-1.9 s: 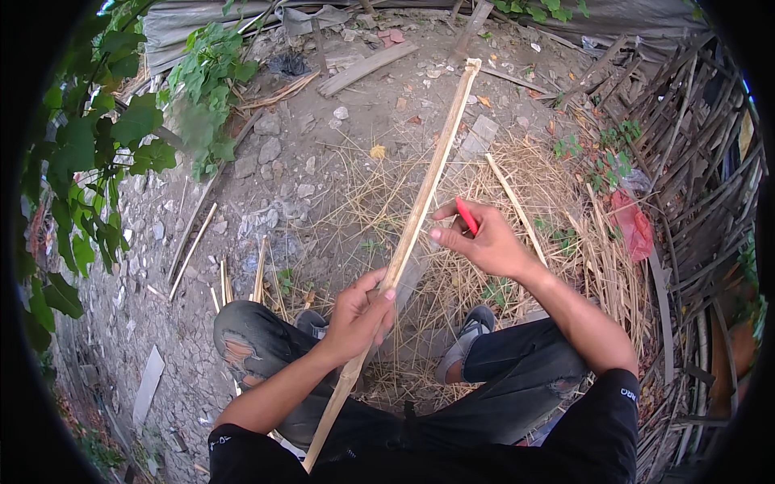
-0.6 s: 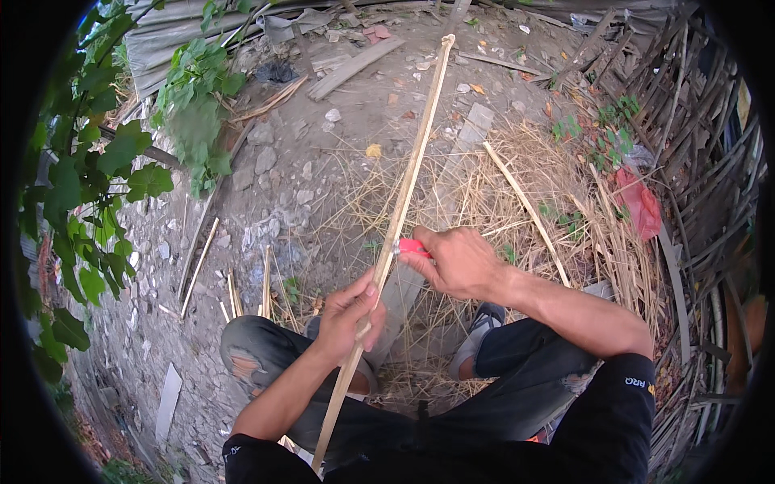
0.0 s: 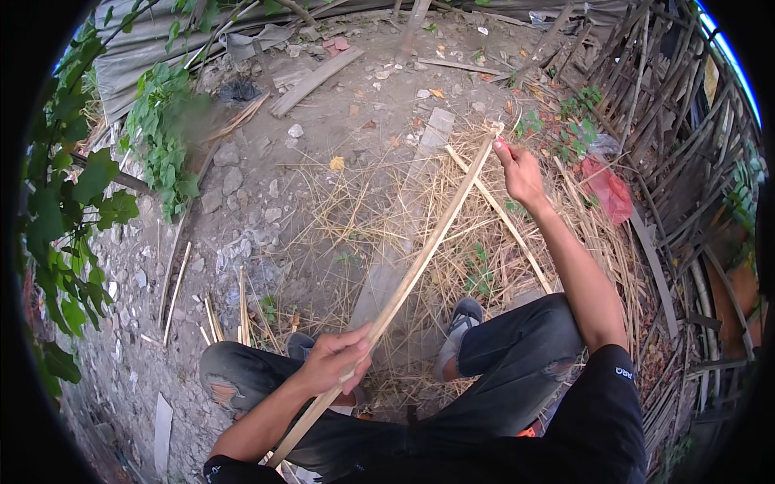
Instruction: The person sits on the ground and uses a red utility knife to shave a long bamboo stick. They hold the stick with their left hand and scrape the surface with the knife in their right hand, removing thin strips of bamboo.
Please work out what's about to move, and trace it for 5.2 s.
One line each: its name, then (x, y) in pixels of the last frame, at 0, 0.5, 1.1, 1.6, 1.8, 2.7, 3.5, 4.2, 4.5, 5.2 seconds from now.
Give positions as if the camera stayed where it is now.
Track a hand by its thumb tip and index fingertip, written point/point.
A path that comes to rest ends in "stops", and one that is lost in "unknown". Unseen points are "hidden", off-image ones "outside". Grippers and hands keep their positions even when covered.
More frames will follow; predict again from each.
long bamboo stick: (396, 302) (395, 303) (399, 307) (402, 304) (398, 300) (354, 285) (349, 280) (376, 305) (379, 296) (362, 289)
red utility knife: (500, 146) (532, 145) (531, 142) (521, 166) (496, 168) (462, 241) (372, 271) (524, 160) (470, 169) (387, 287)
left hand: (362, 347)/(376, 321) (358, 353)/(373, 331) (365, 357)/(378, 332) (366, 353)/(379, 328) (371, 350)/(385, 328) (355, 311)/(361, 296) (349, 299)/(362, 293) (358, 347)/(375, 344) (363, 334)/(384, 328) (344, 309)/(374, 305)
right hand: (495, 141)/(501, 151) (508, 139)/(518, 142) (515, 135)/(521, 136) (498, 147)/(498, 165) (464, 158)/(473, 177) (447, 248)/(474, 241) (372, 276)/(393, 264) (512, 157)/(522, 170) (450, 173)/(463, 187) (380, 294)/(395, 286)

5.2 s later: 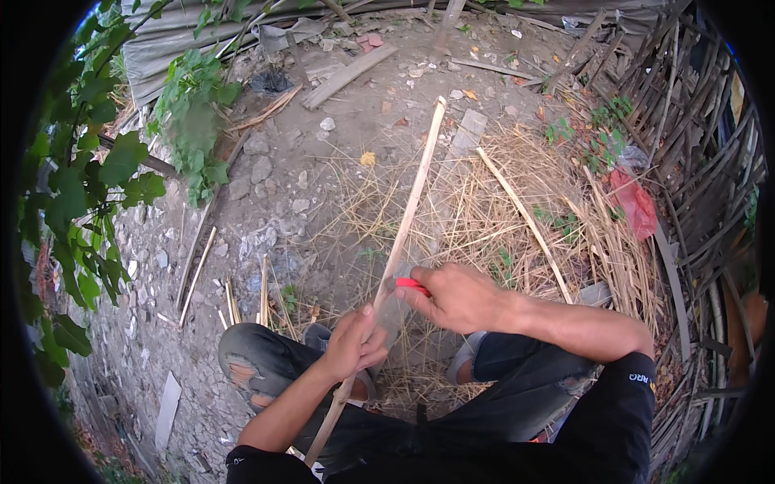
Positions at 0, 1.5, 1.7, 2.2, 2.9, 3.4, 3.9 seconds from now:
long bamboo stick: (386, 286) (395, 314) (403, 323) (398, 314) (404, 297) (400, 290) (385, 293)
red utility knife: (412, 286) (467, 180) (495, 179) (503, 175) (457, 204) (459, 201) (403, 270)
left hand: (367, 304)/(396, 302) (371, 338)/(394, 323) (381, 343)/(402, 329) (376, 336)/(396, 320) (386, 341)/(401, 317) (391, 337)/(402, 326) (386, 329)/(383, 321)
right hand: (404, 292)/(419, 285) (463, 182)/(472, 200) (486, 176)/(497, 193) (478, 178)/(494, 187) (435, 198)/(437, 210) (455, 204)/(458, 219) (404, 266)/(421, 271)

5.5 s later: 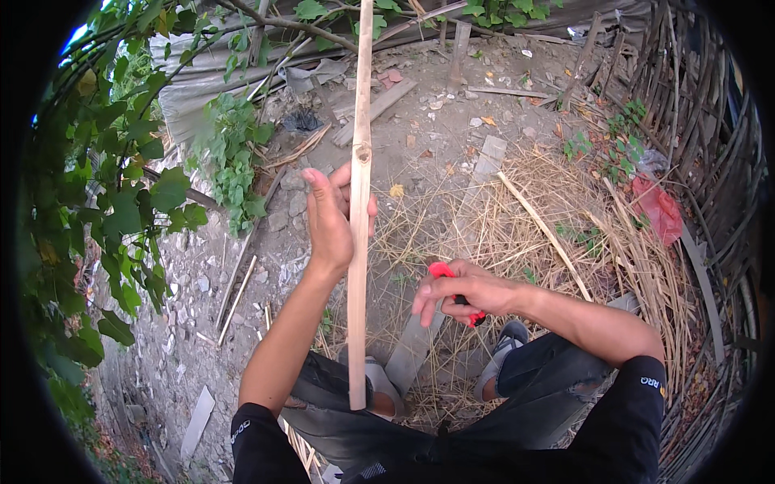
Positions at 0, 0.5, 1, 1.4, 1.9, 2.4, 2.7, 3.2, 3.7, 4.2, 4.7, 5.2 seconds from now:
long bamboo stick: (361, 169) (375, 199) (406, 291) (405, 312) (390, 288) (396, 289) (391, 292) (396, 290) (386, 286) (352, 303) (388, 282) (390, 288)
red utility knife: (457, 293) (469, 271) (492, 238) (477, 247) (437, 255) (414, 283) (409, 287) (420, 278) (415, 261) (512, 164) (423, 278) (415, 282)
left hand: (305, 170)/(369, 161) (403, 210)/(415, 193) (450, 367)/(457, 336) (386, 368)/(376, 332) (387, 307)/(393, 295) (388, 300)/(398, 287) (384, 305)/(393, 290) (388, 305)/(397, 288) (379, 299)/(390, 283) (345, 322)/(358, 308) (379, 300)/(387, 281) (381, 305)/(387, 287)
right hand: (424, 287)/(418, 311) (460, 214)/(439, 241) (469, 214)/(466, 228) (449, 230)/(448, 245) (428, 262)/(432, 263) (410, 290)/(429, 297) (404, 292)/(428, 297) (415, 287)/(434, 279) (410, 265)/(432, 254) (506, 167)/(521, 186) (420, 287)/(438, 280) (410, 290)/(429, 288)

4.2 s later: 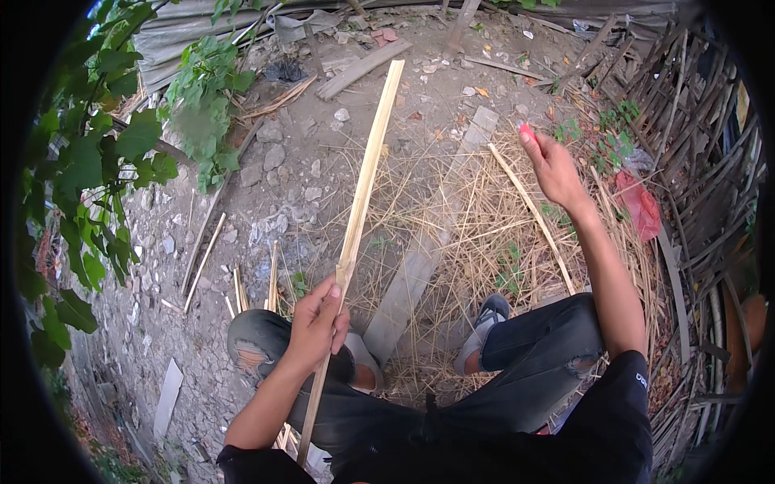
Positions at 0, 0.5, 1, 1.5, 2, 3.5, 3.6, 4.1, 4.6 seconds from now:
long bamboo stick: (345, 269) (387, 245) (389, 253) (390, 257) (394, 301) (386, 267) (383, 271) (399, 327) (373, 251)
red utility knife: (528, 134) (430, 244) (420, 248) (435, 209) (481, 163) (410, 259) (411, 249) (559, 147) (472, 179)
left hand: (337, 290)/(350, 274) (378, 266)/(384, 244) (380, 272)/(384, 251) (381, 279)/(385, 255) (378, 332)/(385, 308) (385, 291)/(383, 266) (383, 294)/(380, 269) (366, 373)/(370, 344) (371, 277)/(370, 259)
right hand: (524, 137)/(532, 158) (428, 254)/(444, 246) (416, 256)/(432, 255) (432, 218)/(450, 213) (482, 162)/(494, 170) (405, 265)/(423, 264) (405, 259)/(423, 258) (556, 144)/(557, 167) (466, 185)/(478, 199)

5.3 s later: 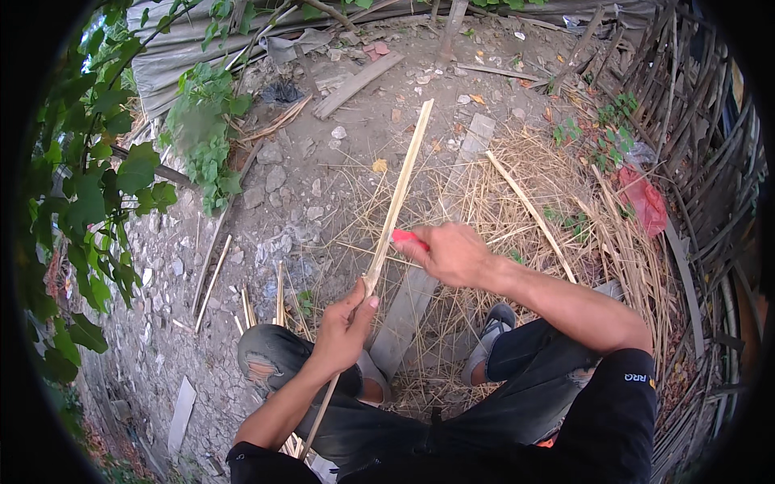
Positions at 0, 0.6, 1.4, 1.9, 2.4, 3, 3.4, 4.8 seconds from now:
long bamboo stick: (372, 278) (365, 333) (374, 295) (354, 352) (383, 300) (390, 352) (355, 311) (351, 268)
red utility knife: (408, 238) (544, 153) (401, 272) (557, 160) (410, 280) (534, 153) (486, 176) (451, 225)
left hand: (374, 307)/(373, 289) (354, 367)/(370, 348) (372, 323)/(386, 323) (336, 389)/(356, 371) (367, 321)/(393, 308) (355, 387)/(380, 376) (346, 336)/(366, 326) (372, 299)/(369, 307)
right hand: (406, 235)/(429, 241) (539, 149)/(545, 171) (402, 269)/(423, 268) (549, 149)/(555, 171) (406, 286)/(419, 290) (531, 145)/(536, 174) (479, 179)/(492, 200) (438, 240)/(478, 231)

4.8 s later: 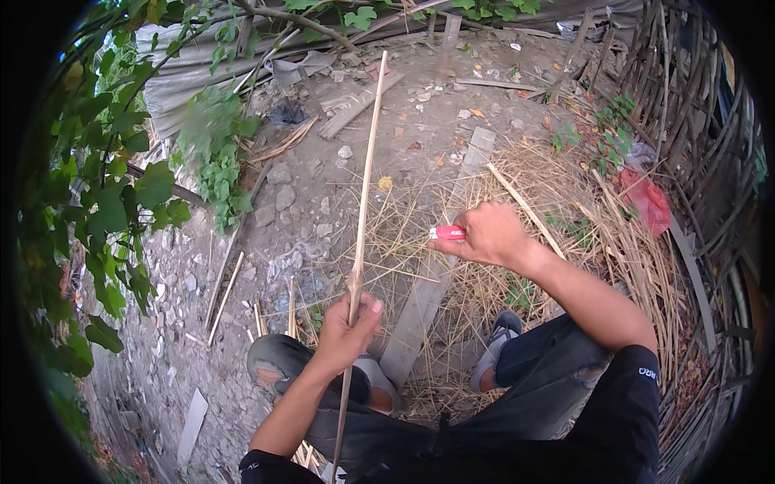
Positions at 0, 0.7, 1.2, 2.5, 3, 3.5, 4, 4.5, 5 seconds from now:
long bamboo stick: (356, 276) (364, 274) (396, 281) (392, 288) (411, 318) (397, 277) (388, 290) (407, 326) (365, 335)
red utility knife: (449, 234) (458, 267) (423, 264) (443, 200) (558, 170) (421, 268) (415, 272) (483, 192) (529, 177)
left hand: (377, 304)/(374, 312) (380, 284)/(382, 299) (386, 292)/(403, 313) (393, 309)/(383, 325) (395, 346)/(388, 358) (392, 300)/(391, 317) (386, 309)/(384, 327) (393, 358)/(386, 375) (358, 361)/(370, 376)
right hand: (437, 248)/(476, 239) (453, 281)/(480, 272) (417, 272)/(438, 274) (440, 200)/(460, 211) (551, 165)/(560, 187) (416, 277)/(440, 278) (410, 277)/(436, 275) (474, 191)/(496, 212) (519, 177)/(534, 196)

